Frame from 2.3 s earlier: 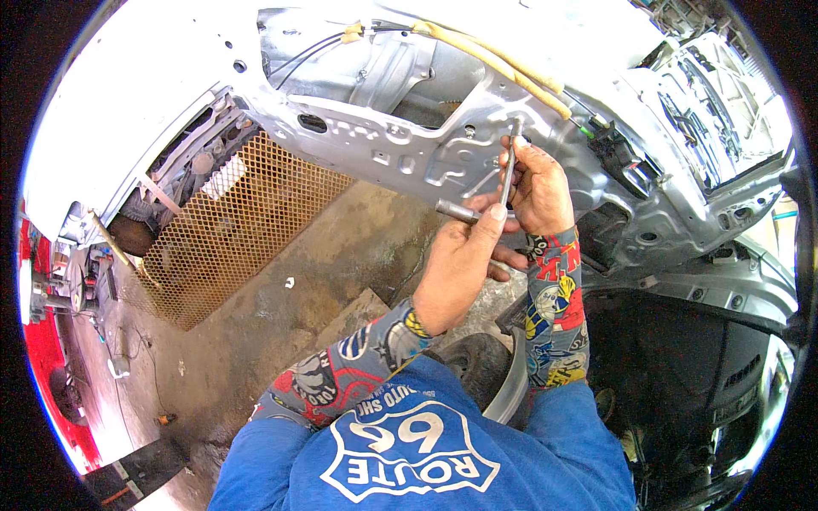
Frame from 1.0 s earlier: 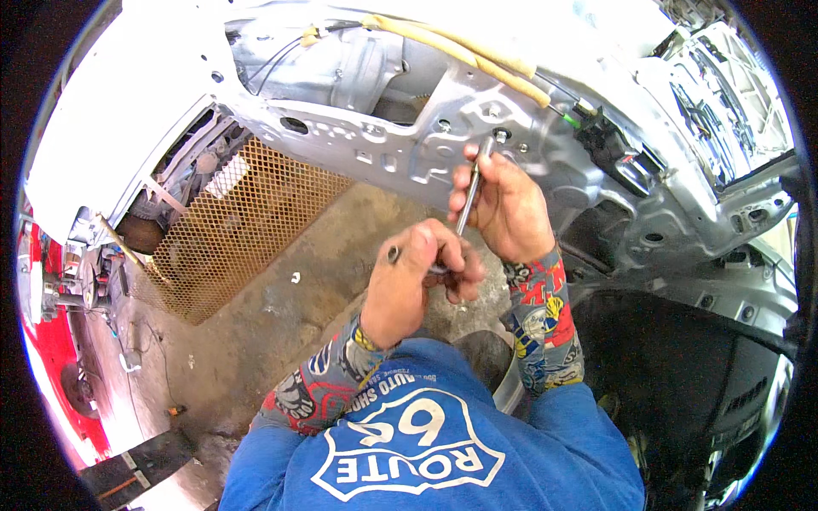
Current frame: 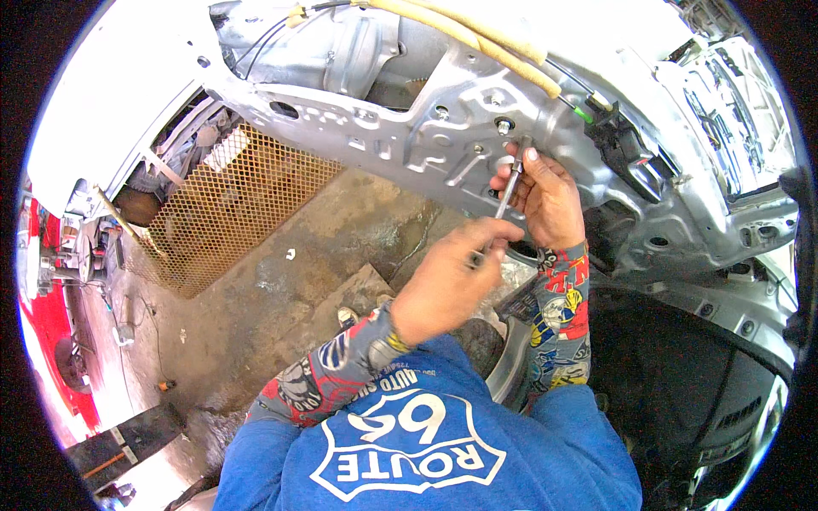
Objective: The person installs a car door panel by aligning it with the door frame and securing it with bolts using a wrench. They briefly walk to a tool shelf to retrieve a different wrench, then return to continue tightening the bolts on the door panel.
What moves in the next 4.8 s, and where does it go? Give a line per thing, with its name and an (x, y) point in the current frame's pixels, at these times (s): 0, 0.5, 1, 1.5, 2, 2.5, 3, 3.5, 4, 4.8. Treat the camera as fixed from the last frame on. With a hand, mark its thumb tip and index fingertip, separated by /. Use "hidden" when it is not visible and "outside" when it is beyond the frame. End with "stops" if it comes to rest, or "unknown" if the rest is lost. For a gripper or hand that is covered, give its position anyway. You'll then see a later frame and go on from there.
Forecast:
L-shaped socket wrench: (507, 198) (505, 205) (516, 206) (503, 208) (531, 215) (510, 213) (459, 211) (472, 190) (464, 203) (454, 224)
left hand: (503, 258)/(513, 228) (507, 263)/(504, 232) (442, 226)/(469, 228) (520, 268)/(509, 258) (527, 269)/(522, 226) (499, 258)/(493, 242) (464, 249)/(458, 245) (471, 236)/(463, 223) (409, 207)/(439, 211) (434, 255)/(419, 222)
right hand: (527, 151)/(507, 147) (538, 145)/(508, 136) (533, 153)/(510, 148) (533, 149)/(506, 147) (547, 137)/(523, 132) (531, 139)/(502, 137) (479, 159)/(476, 176) (483, 147)/(471, 152) (497, 132)/(480, 133) (465, 149)/(451, 157)

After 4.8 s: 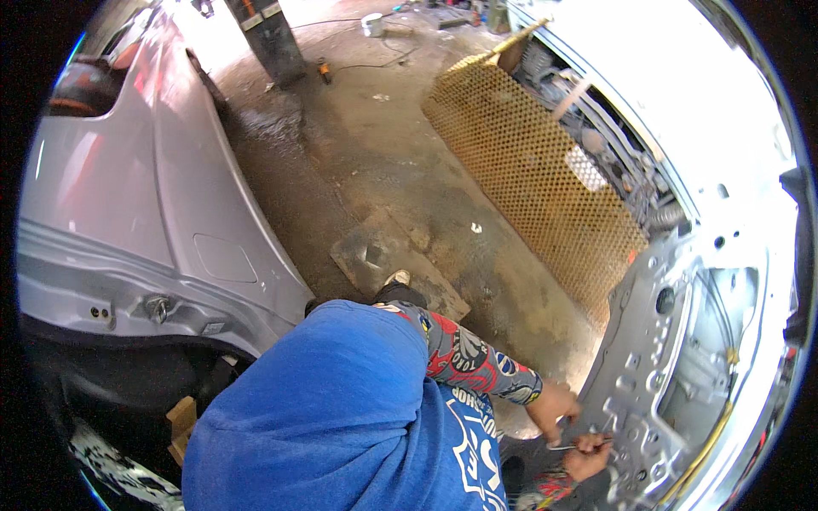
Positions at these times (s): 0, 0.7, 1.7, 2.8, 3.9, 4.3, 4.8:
L-shaped socket wrench: (566, 446) (310, 232) (310, 128) (382, 5) outside outside (570, 1)
left hand: (556, 446)/(572, 422) (312, 246)/(310, 249) (311, 129)/(307, 137) (381, 7)/(380, 10) outside outside outside
right hand: (614, 442)/(610, 433) (670, 287)/(667, 299) (454, 77)/(458, 82) (446, 52)/(444, 58) outside outside outside/(562, 1)

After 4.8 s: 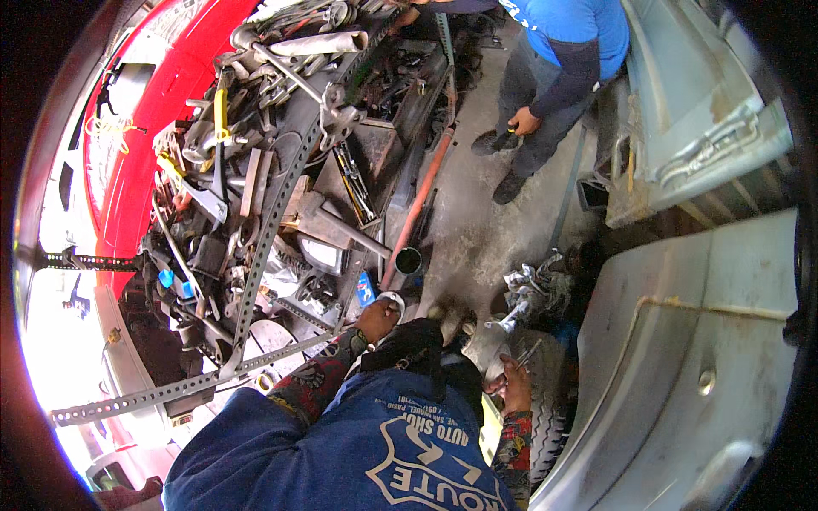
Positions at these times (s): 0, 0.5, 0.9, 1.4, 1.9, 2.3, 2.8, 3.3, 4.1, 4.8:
L-shaped socket wrench: (524, 358) (535, 323) (541, 301) (538, 260) (553, 324) (543, 272) (541, 279) (454, 176) hidden hidden
left hand: (398, 314)/(396, 306) (418, 198)/(407, 177) (395, 195)/(389, 192) (427, 168)/(415, 167) (392, 206)/(388, 202) (395, 233)/(391, 233) (408, 243)/(402, 243) (447, 199)/(444, 203) (383, 191)/(378, 190) (377, 162)/(372, 162)
right hand: (508, 362)/(500, 358) (535, 323)/(519, 319) (535, 304)/(534, 307) (533, 272)/(533, 278) (545, 306)/(544, 310) (540, 283)/(538, 289) (536, 293)/(537, 296) (442, 186)/(441, 193) (437, 139)/(434, 137) (404, 97)/(373, 92)

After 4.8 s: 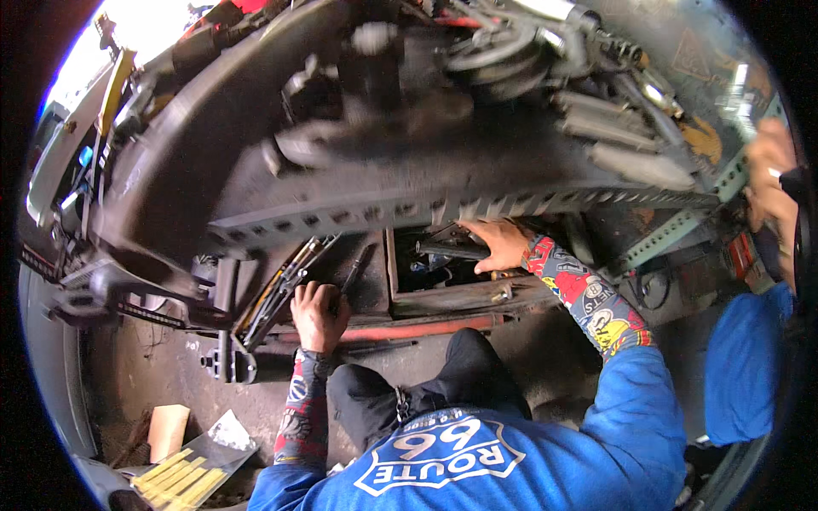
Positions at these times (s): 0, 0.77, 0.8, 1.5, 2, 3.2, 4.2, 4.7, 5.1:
clear safety glasses: hidden (445, 188) (450, 180) hidden hidden hidden (173, 310) (316, 248) (313, 255)
long dark bar: (450, 249) (495, 202) (502, 201) (563, 169) (562, 171) (452, 191) (279, 329) (317, 327) (322, 311)
locking pliers: hidden (445, 230) (445, 230) (454, 220) (434, 179) (323, 281) hidden hidden hidden
left hand: (342, 300)/(336, 296) (389, 400)/(386, 397) (389, 398)/(387, 395) (444, 236)/(433, 215) (419, 215)/(408, 188) (321, 255)/(302, 244) (160, 354)/(158, 333) (284, 275)/(285, 259) (404, 220)/(392, 206)
right hand: (480, 272)/(461, 221) (473, 218)/(479, 200) (478, 207)/(485, 193) (550, 139)/(551, 141) (541, 148)/(542, 142) (405, 210)/(399, 173) (302, 318)/(263, 327) (328, 344)/(307, 307) (543, 210)/(557, 191)

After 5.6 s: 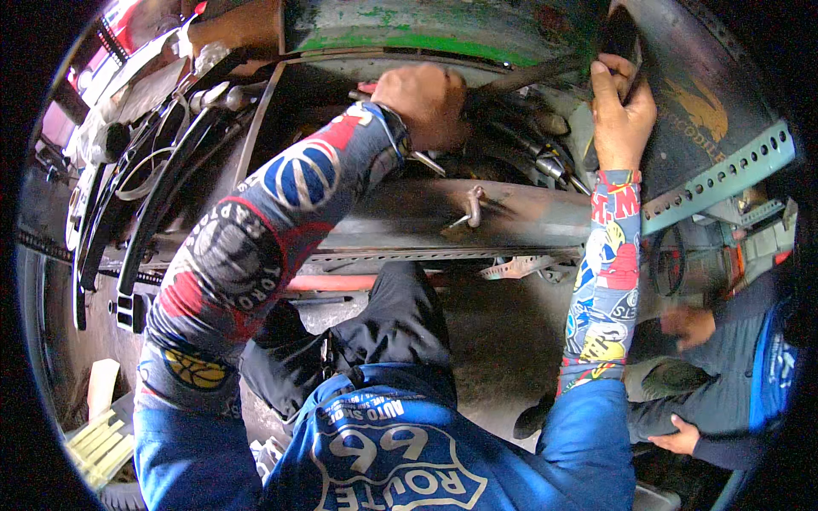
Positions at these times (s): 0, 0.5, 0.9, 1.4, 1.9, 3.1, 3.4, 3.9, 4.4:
dark-handled metal hammer: (505, 84) (204, 77) (189, 101) (120, 169) hidden hidden hidden hidden hidden
yellow and black screwdriver: hidden hidden hidden (565, 150) (217, 36) (254, 94) stops
adjustable wrench and flat file: (390, 139) (390, 139) (390, 139) (390, 139) (390, 139) (390, 139) (390, 139) (395, 138) (410, 94)
left hand: (454, 121)/(434, 102) (172, 136)/(179, 111) (163, 144)/(162, 132) (74, 166)/(78, 135) (94, 198)/(123, 198) (141, 187)/(135, 150) (273, 151)/(278, 125) (340, 159)/(322, 171) (236, 321)/(274, 317)
right hand: (592, 65)/(594, 65) (523, 111)/(523, 110) (536, 119)/(534, 118) (564, 70)/(579, 56) (210, 138)/(169, 147) (471, 78)/(467, 38) (508, 131)/(483, 70) (431, 157)/(394, 82) (448, 119)/(454, 100)

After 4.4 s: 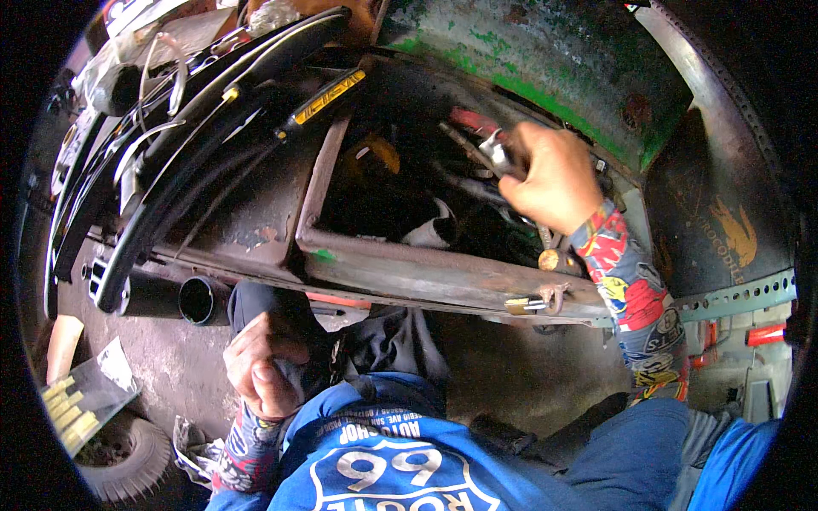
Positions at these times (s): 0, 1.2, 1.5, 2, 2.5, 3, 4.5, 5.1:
adjustable wrench and flat file: (502, 153) (491, 113) (508, 105) (496, 97) (500, 96) (614, 123) (692, 190) (705, 215)
rusty ring wrench: hidden (496, 172) (481, 209) (481, 209) (481, 209) (481, 209) hidden hidden
steel open-end wrench: hidden (494, 138) (449, 165) (449, 165) (449, 165) hidden hidden hidden
left hand: (261, 365)/(295, 355) (314, 339)/(316, 328) (326, 331)/(329, 317) (326, 347)/(327, 333) (338, 433)/(368, 406) (482, 116)/(477, 107) (567, 185)/(570, 168) (516, 85)/(515, 72)
right hand: (510, 176)/(521, 157) (494, 174)/(506, 141) (508, 168)/(525, 140) (499, 145)/(525, 133) (514, 129)/(524, 90) (600, 97)/(613, 91) (708, 113)/(688, 120) (719, 150)/(710, 154)

